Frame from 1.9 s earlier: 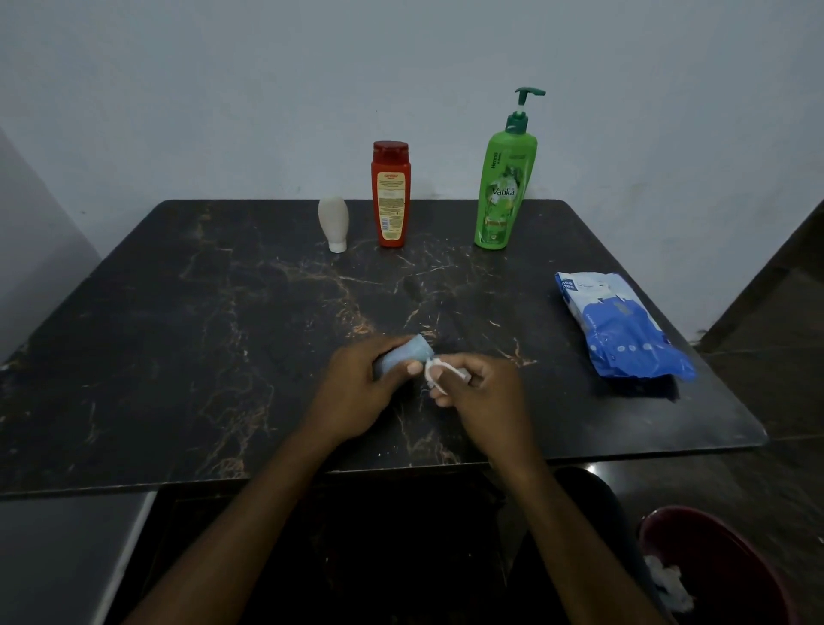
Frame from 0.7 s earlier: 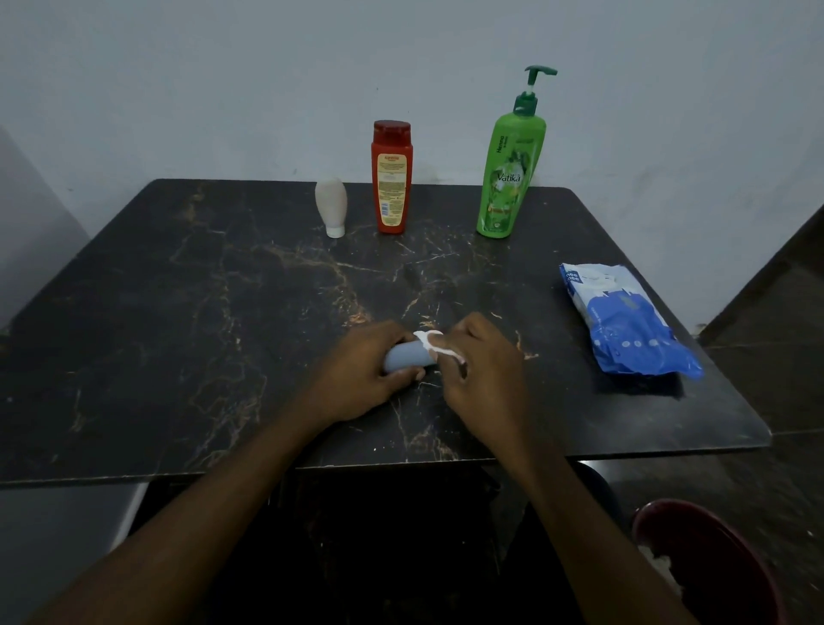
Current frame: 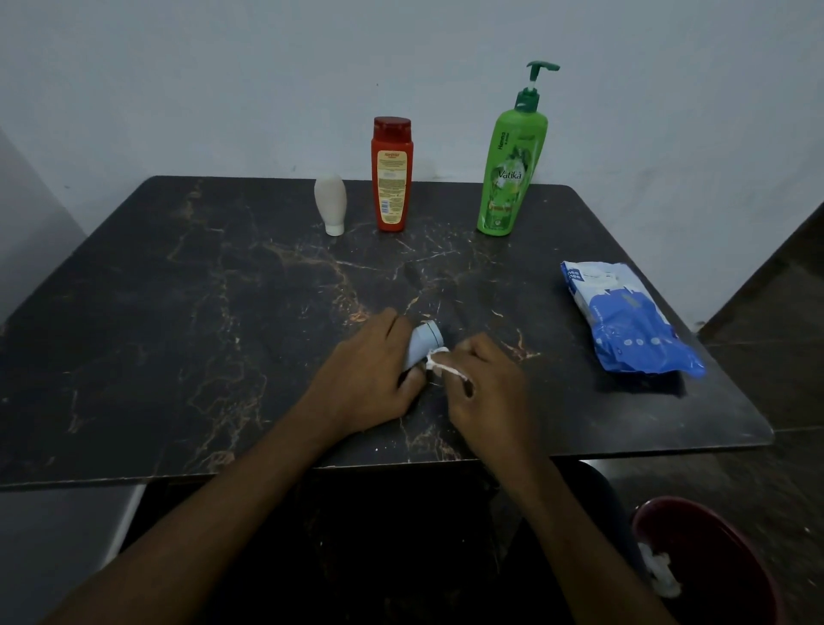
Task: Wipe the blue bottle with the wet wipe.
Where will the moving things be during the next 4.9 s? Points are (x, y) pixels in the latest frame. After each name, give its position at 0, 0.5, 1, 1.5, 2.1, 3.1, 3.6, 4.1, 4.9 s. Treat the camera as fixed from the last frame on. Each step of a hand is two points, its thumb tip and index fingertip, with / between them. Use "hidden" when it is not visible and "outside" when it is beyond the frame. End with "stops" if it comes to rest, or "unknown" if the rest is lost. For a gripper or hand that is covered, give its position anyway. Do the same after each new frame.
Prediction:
small blue bottle: (412, 352) (409, 360) (405, 357) (403, 355) (409, 361) (395, 347) (394, 354) (395, 357) (395, 362)
white wet wipe: (440, 361) (434, 337) (439, 340) (433, 341) (433, 335) (457, 337) (432, 345) (452, 346) (434, 350)
left hand: (424, 363)/(405, 347) (428, 368)/(421, 337) (432, 370)/(413, 345) (427, 366)/(411, 343) (417, 381)/(410, 344) (408, 357)/(395, 343) (409, 362)/(400, 355) (405, 362)/(398, 360) (406, 364)/(400, 364)
right hand: (448, 360)/(434, 359) (447, 336)/(437, 325) (444, 339)/(441, 331) (440, 344)/(433, 335) (431, 324)/(424, 327) (474, 337)/(465, 326) (440, 346)/(428, 335) (439, 341)/(434, 341) (433, 343)/(416, 339)

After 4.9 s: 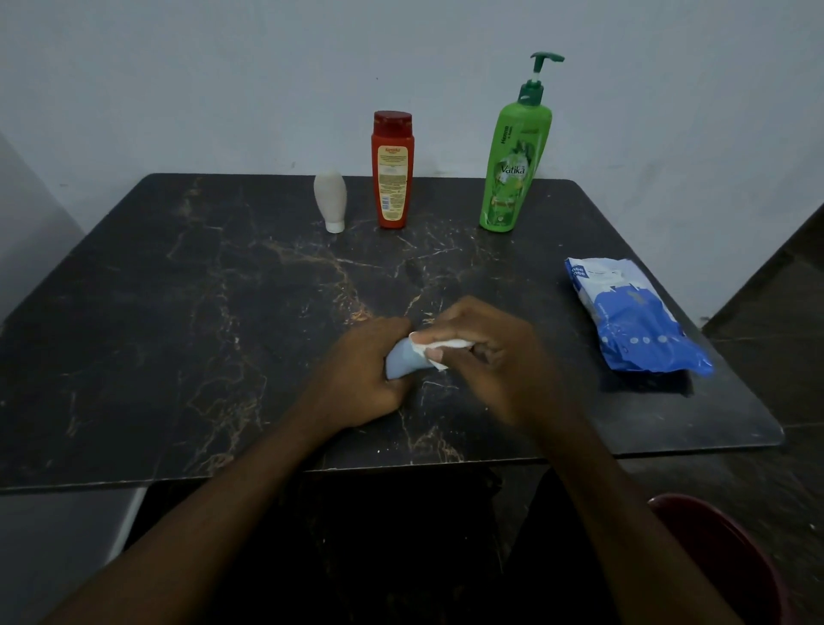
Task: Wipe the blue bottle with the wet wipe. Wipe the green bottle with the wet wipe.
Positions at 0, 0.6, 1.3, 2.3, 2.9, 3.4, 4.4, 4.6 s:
small blue bottle: (398, 361) (404, 361) (402, 356) (419, 300) (455, 194) (457, 196) (449, 196) (449, 196)
white wet wipe: (438, 349) (452, 362) (471, 353) (476, 311) (510, 236) stops
left hand: (409, 362)/(402, 362) (406, 370)/(404, 357) (402, 365)/(400, 355) (413, 303)/(406, 280) (453, 187)/(452, 166) (454, 186)/(455, 168) (492, 166)/(473, 116) (537, 131)/(512, 86)
right hand: (436, 342)/(419, 337) (445, 353)/(440, 368) (462, 348)/(463, 344) (466, 308)/(465, 302) (505, 230)/(503, 231) stops

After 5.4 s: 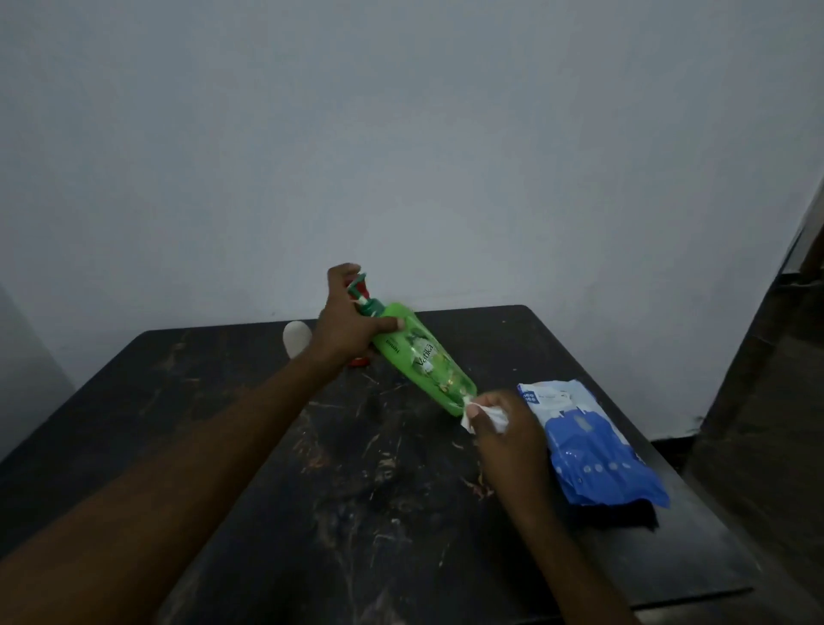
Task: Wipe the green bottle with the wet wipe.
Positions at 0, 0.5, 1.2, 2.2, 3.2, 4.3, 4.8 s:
green pump bottle: (420, 353) (387, 469) (388, 485) stops
white wet wipe: (482, 414) (496, 475) (477, 475) (448, 494) (466, 472) (377, 495) (340, 511)
left hand: (404, 325)/(365, 271) (324, 463)/(286, 458) (317, 507)/(323, 474) (316, 503)/(324, 482) (315, 506)/(322, 483) (319, 533)/(326, 501) (320, 533)/(327, 504)
right hand: (472, 406)/(479, 411) (491, 471)/(489, 455) (486, 478)/(481, 466) (450, 496)/(448, 482) (463, 469)/(467, 467) (383, 504)/(375, 478) (339, 534)/(321, 507)

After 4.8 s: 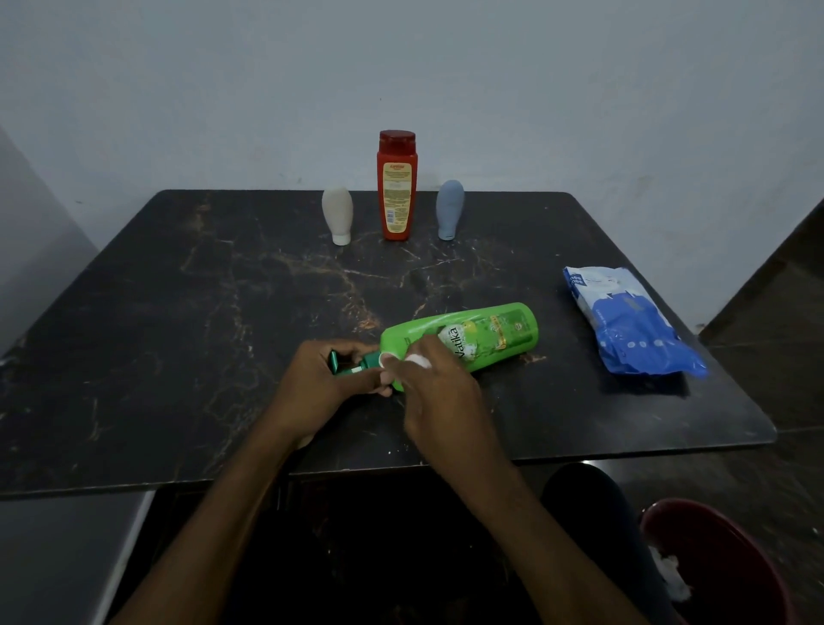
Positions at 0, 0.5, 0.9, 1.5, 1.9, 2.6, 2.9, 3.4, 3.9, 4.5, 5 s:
white wet wipe: (407, 361) (462, 348) (459, 339) (527, 326) (442, 339) (440, 341) (481, 327) (411, 331) (482, 320) (399, 340) (554, 326)
left hand: (391, 377)/(393, 355) (389, 372)/(392, 352) (389, 372)/(392, 353) (393, 380)/(396, 351) (391, 380)/(394, 351) (394, 382)/(395, 351) (394, 382)/(394, 349) (398, 383)/(398, 344) (397, 381)/(395, 342) (394, 386)/(396, 348) (388, 382)/(389, 338)
right hand: (407, 379)/(388, 356) (470, 358)/(459, 332) (468, 350)/(458, 331) (527, 327)/(523, 314) (455, 346)/(444, 324) (446, 345)/(441, 322) (489, 334)/(482, 313) (419, 353)/(411, 323) (492, 332)/(485, 307) (408, 358)/(400, 330) (561, 332)/(559, 310)

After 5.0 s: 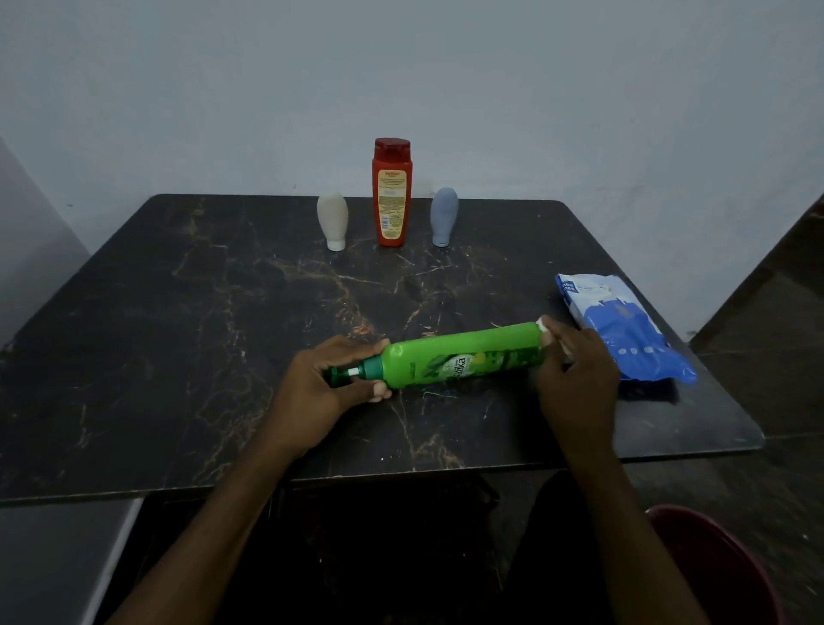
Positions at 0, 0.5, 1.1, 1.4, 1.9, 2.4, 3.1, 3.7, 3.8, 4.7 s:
white wet wipe: (546, 332) (531, 338) (529, 335) (531, 343) (392, 395) (541, 349) (507, 352) (394, 385) (393, 383) (405, 377)
left hand: (381, 388)/(383, 343) (377, 368)/(375, 342) (384, 379)/(377, 355) (383, 383)/(379, 355) (389, 385)/(381, 356) (387, 391)/(382, 362) stops
right hand: (553, 338)/(551, 317) (542, 340)/(538, 329) (536, 340)/(536, 324) (538, 340)/(535, 336) (390, 389)/(386, 388) (546, 339)/(545, 338) (510, 352)/(505, 345) (397, 383)/(387, 382) (399, 383)/(388, 381) (401, 369)/(399, 375)

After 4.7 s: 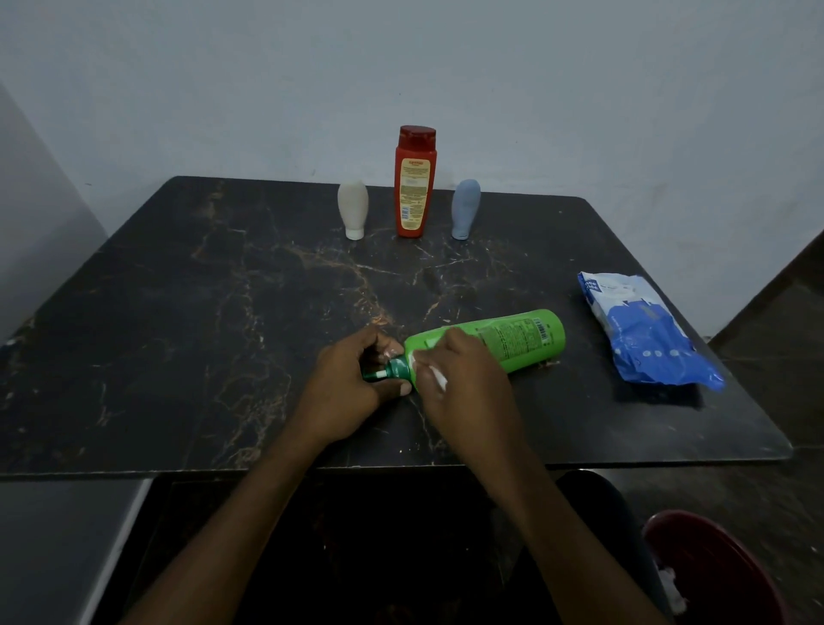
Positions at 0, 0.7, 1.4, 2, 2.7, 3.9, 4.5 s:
green pump bottle: (478, 345) (478, 346) (480, 343) (481, 348) (480, 349) (482, 349) (497, 347)
white wet wipe: (426, 370) (445, 372) (470, 358) (561, 333) (554, 332) (499, 329) (426, 345)
left hand: (409, 388)/(398, 357) (421, 379)/(408, 359) (424, 371)/(411, 362) (424, 373)/(411, 360) (423, 377)/(408, 360) (418, 384)/(412, 359) (413, 387)/(411, 367)
right hand: (423, 361)/(420, 368) (438, 366)/(433, 354) (462, 347)/(457, 334) (561, 327)/(559, 321) (554, 325)/(554, 323) (506, 329)/(493, 314) (434, 366)/(426, 341)

